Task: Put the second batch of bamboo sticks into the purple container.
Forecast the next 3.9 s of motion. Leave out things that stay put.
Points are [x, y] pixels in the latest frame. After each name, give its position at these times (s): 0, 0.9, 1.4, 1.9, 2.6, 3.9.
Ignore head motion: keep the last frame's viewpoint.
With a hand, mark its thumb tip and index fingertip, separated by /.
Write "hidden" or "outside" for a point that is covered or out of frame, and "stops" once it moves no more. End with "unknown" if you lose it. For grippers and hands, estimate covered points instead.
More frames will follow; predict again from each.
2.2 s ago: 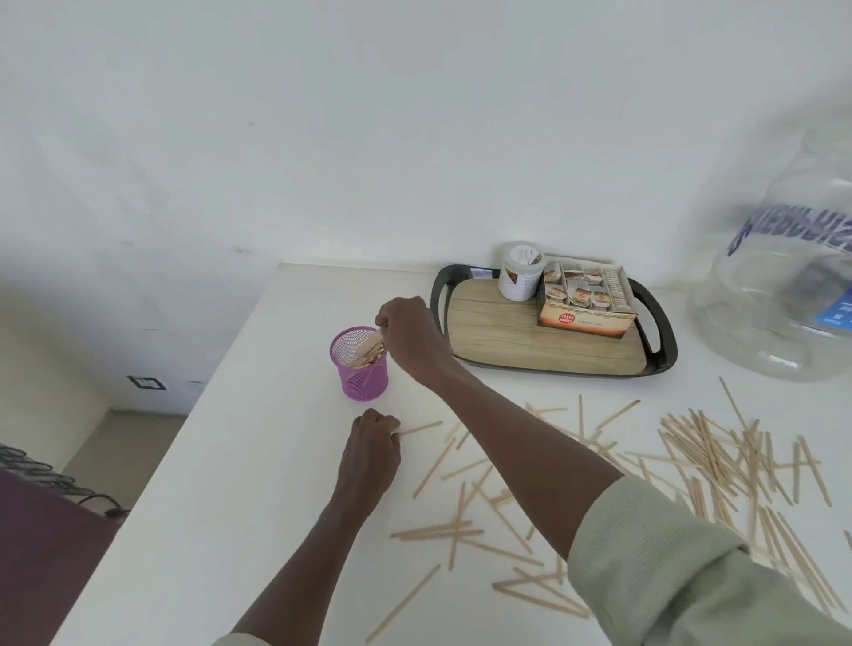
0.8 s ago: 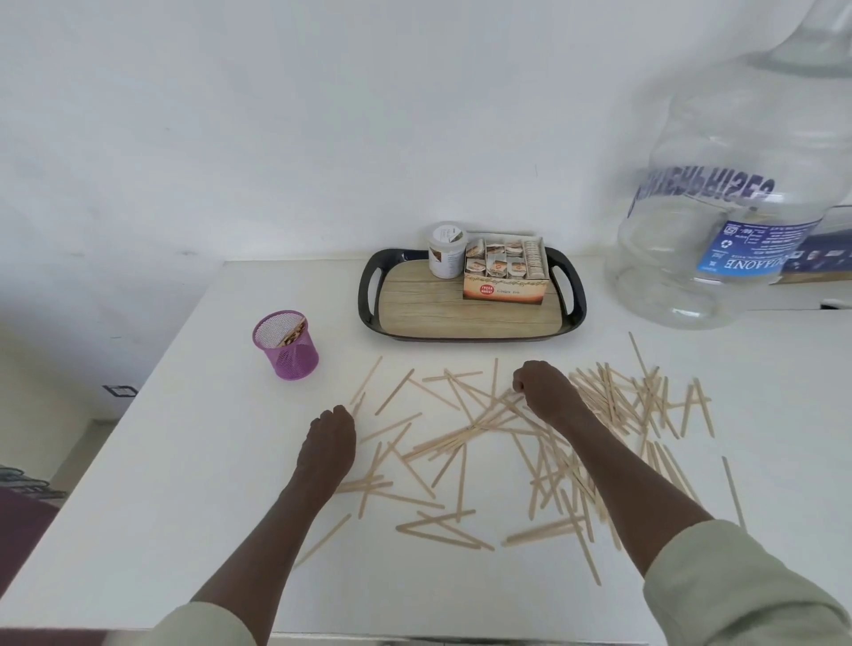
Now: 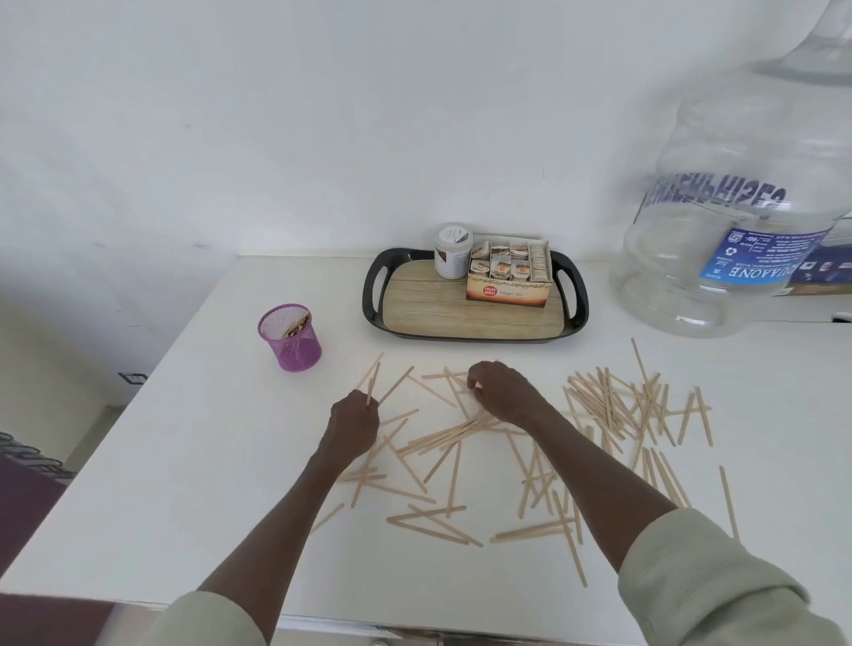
bunch of bamboo sticks: [455, 430] [455, 426] [451, 415] [461, 365] [444, 356] [475, 339]
left hand: [365, 405]/[368, 412] [386, 406]/[403, 402] [393, 409]/[406, 400] [417, 382]/[431, 389] [446, 349]/[471, 345] [497, 306]/[493, 341]
right hand: [477, 386]/[474, 385] [479, 434]/[472, 410] [480, 408]/[478, 411] [478, 373]/[478, 379] [455, 356]/[444, 364] [496, 343]/[460, 343]

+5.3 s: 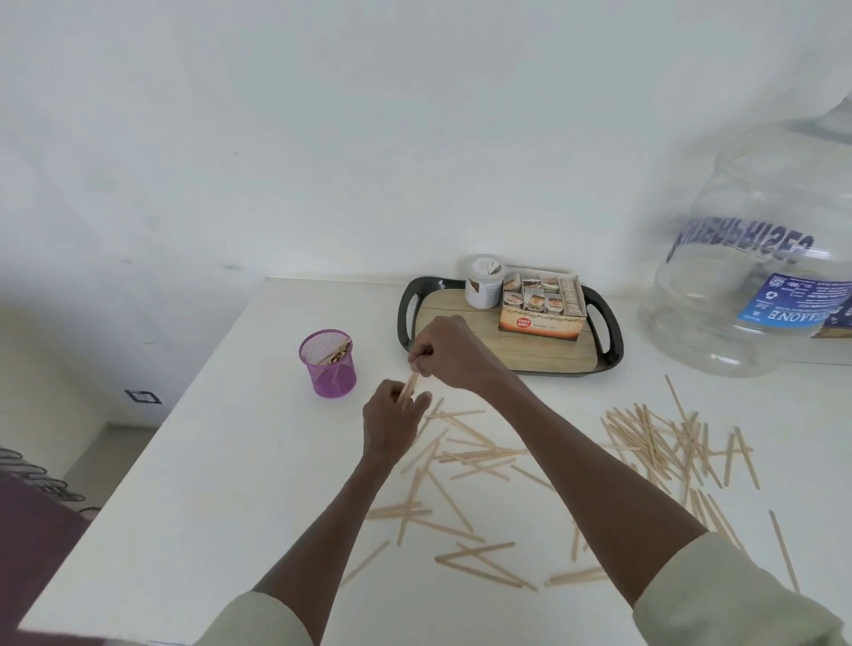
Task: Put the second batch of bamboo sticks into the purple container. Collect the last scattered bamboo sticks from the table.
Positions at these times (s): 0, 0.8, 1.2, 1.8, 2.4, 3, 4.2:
bunch of bamboo sticks: [409, 388] [325, 346] hidden hidden hidden hidden hidden
bunch of bamboo sticks: [648, 440] [648, 440] [648, 440] [646, 440] [613, 438] [602, 435] [508, 382]
left hand: [425, 395]/[409, 404] [388, 419]/[388, 401] [409, 428]/[411, 408] [468, 466]/[444, 422] [450, 448]/[457, 454] [457, 441]/[462, 438] [514, 376]/[532, 387]
right hand: [426, 361]/[417, 366] [352, 320]/[359, 339] [488, 348]/[489, 359] [625, 447]/[658, 445] [607, 451]/[625, 447] [622, 440]/[620, 447] [565, 407]/[552, 424]

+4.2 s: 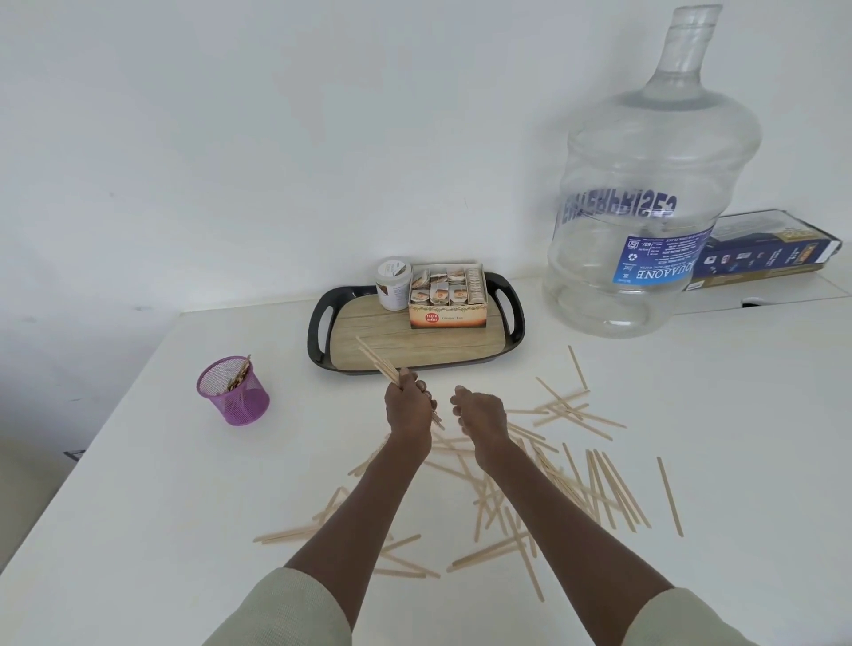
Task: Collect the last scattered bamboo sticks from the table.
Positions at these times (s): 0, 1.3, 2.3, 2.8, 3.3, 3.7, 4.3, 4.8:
bunch of bamboo sticks: [398, 380] [381, 373] [249, 381] [210, 377] [212, 376] hidden hidden hidden
bunch of bamboo sticks: [606, 486] [606, 486] hidden hidden hidden hidden [599, 488] [544, 466]
left hand: [405, 372]/[422, 380] [407, 371]/[407, 390] [298, 416]/[282, 417] [296, 428]/[287, 429] [309, 423]/[301, 423] [359, 453]/[349, 440] [429, 463]/[404, 433] [439, 455]/[437, 447]
right hand: [458, 393]/[450, 412] [401, 331]/[389, 347] [275, 349]/[270, 350] [228, 353]/[223, 356] [267, 343]/[258, 344] [407, 372]/[405, 377] [551, 458]/[606, 459] [542, 462]/[552, 445]

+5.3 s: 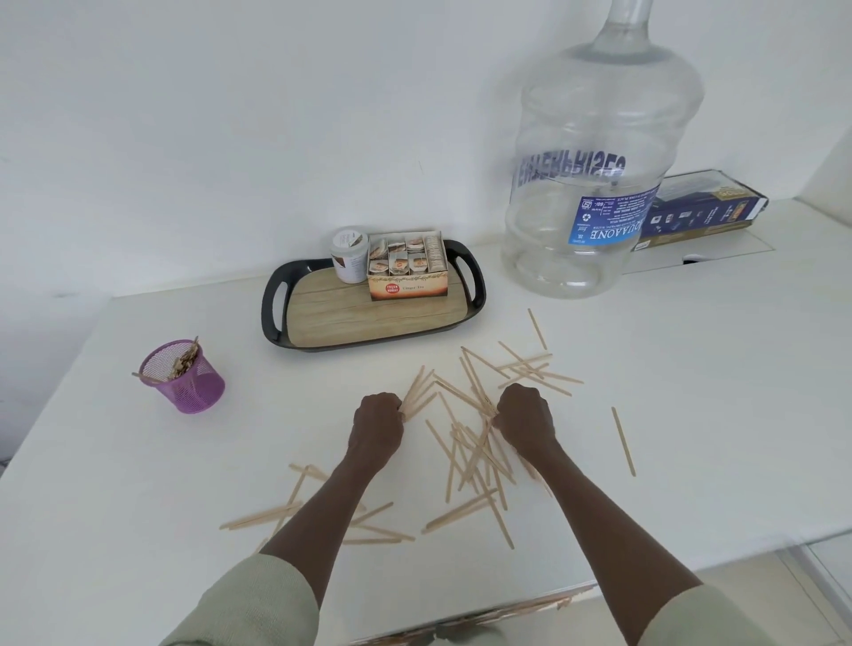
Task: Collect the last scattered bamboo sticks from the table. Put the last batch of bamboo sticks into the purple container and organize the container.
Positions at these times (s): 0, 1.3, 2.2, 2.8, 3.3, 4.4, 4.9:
bunch of bamboo sticks: [495, 416] [420, 378] [399, 347] [390, 341] [375, 344] [250, 388] [151, 344]
left hand: [390, 417]/[393, 426] [405, 350]/[443, 379] [414, 321]/[418, 354] [421, 308]/[407, 356] [411, 328]/[394, 364] [278, 392]/[273, 406] [245, 411]/[235, 415]
right hand: [505, 416]/[508, 410] [428, 369]/[423, 382] [422, 360]/[393, 357] [418, 334]/[375, 338] [391, 329]/[369, 349] [256, 377]/[246, 378] [186, 307]/[183, 308]

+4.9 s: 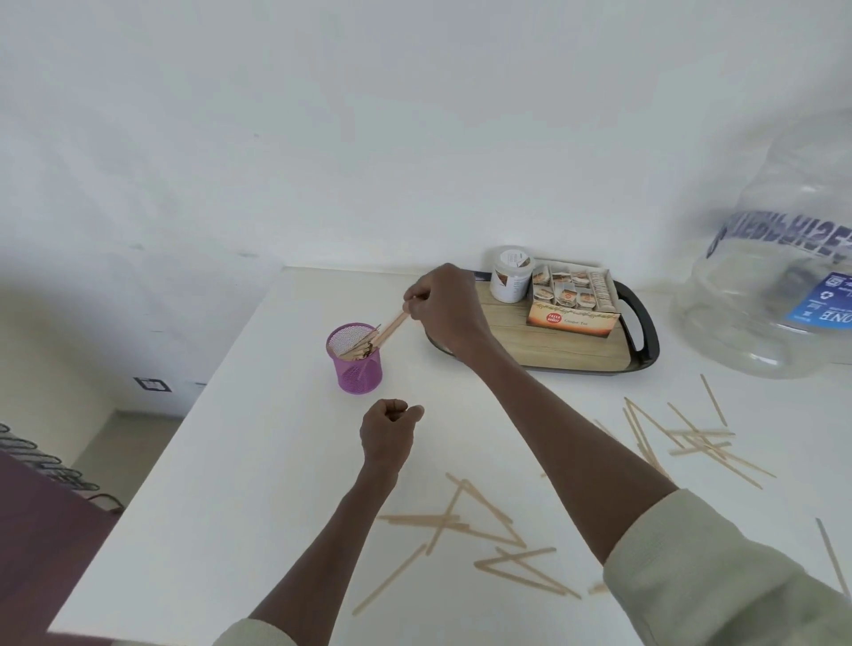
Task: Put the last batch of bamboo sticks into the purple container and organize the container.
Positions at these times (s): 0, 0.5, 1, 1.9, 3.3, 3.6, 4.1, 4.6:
bunch of bamboo sticks: [386, 332] [358, 341] [363, 341] hidden hidden hidden hidden hidden
bunch of bamboo sticks: [648, 442] [648, 442] [648, 442] [648, 442] [708, 477] [711, 468] [725, 464] [690, 452]
left hand: [418, 410]/[407, 411] [426, 420]/[415, 419] [452, 415]/[444, 413] [524, 430]/[543, 401] [616, 490]/[593, 474] [590, 483]/[592, 490] [587, 474]/[598, 480] [626, 450]/[645, 446]
right hand: [416, 302]/[410, 302] [380, 325]/[370, 331] [422, 328]/[413, 329] [731, 412]/[723, 406] [688, 490]/[696, 473] [705, 477]/[706, 472] [715, 478]/[732, 478] [668, 447]/[678, 461]

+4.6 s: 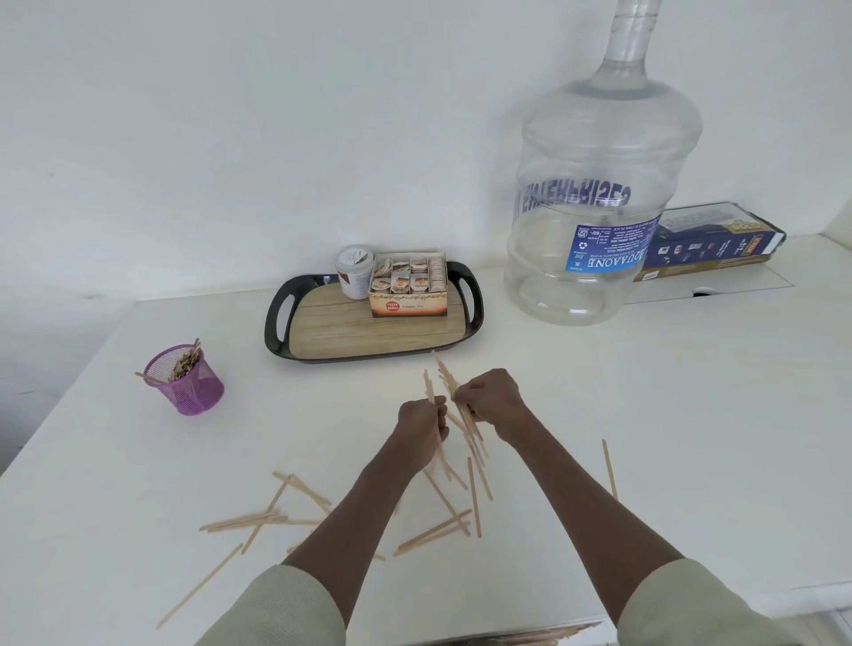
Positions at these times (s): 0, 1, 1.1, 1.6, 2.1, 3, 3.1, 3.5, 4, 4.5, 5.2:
bunch of bamboo sticks: [459, 404] [380, 366] [377, 360] [363, 357] [331, 362] [251, 393] [230, 392] [144, 352] [150, 365] [153, 365] hidden
left hand: [431, 414]/[447, 407] [389, 350]/[398, 369] [397, 344]/[400, 371] [389, 336]/[386, 371] [362, 362]/[374, 370] [278, 396]/[262, 413] [278, 399]/[266, 405] [240, 418]/[235, 419] [221, 430]/[225, 434] [234, 452]/[230, 456] [239, 524]/[237, 495]
right hand: [460, 403]/[472, 414] [419, 375]/[387, 390] [409, 360]/[374, 365] [405, 352]/[360, 356] [370, 330]/[342, 352] [256, 371]/[247, 382] [246, 360]/[238, 369] [177, 323]/[171, 324] [172, 346]/[172, 351] [189, 345]/[196, 351] [316, 566]/[316, 460]

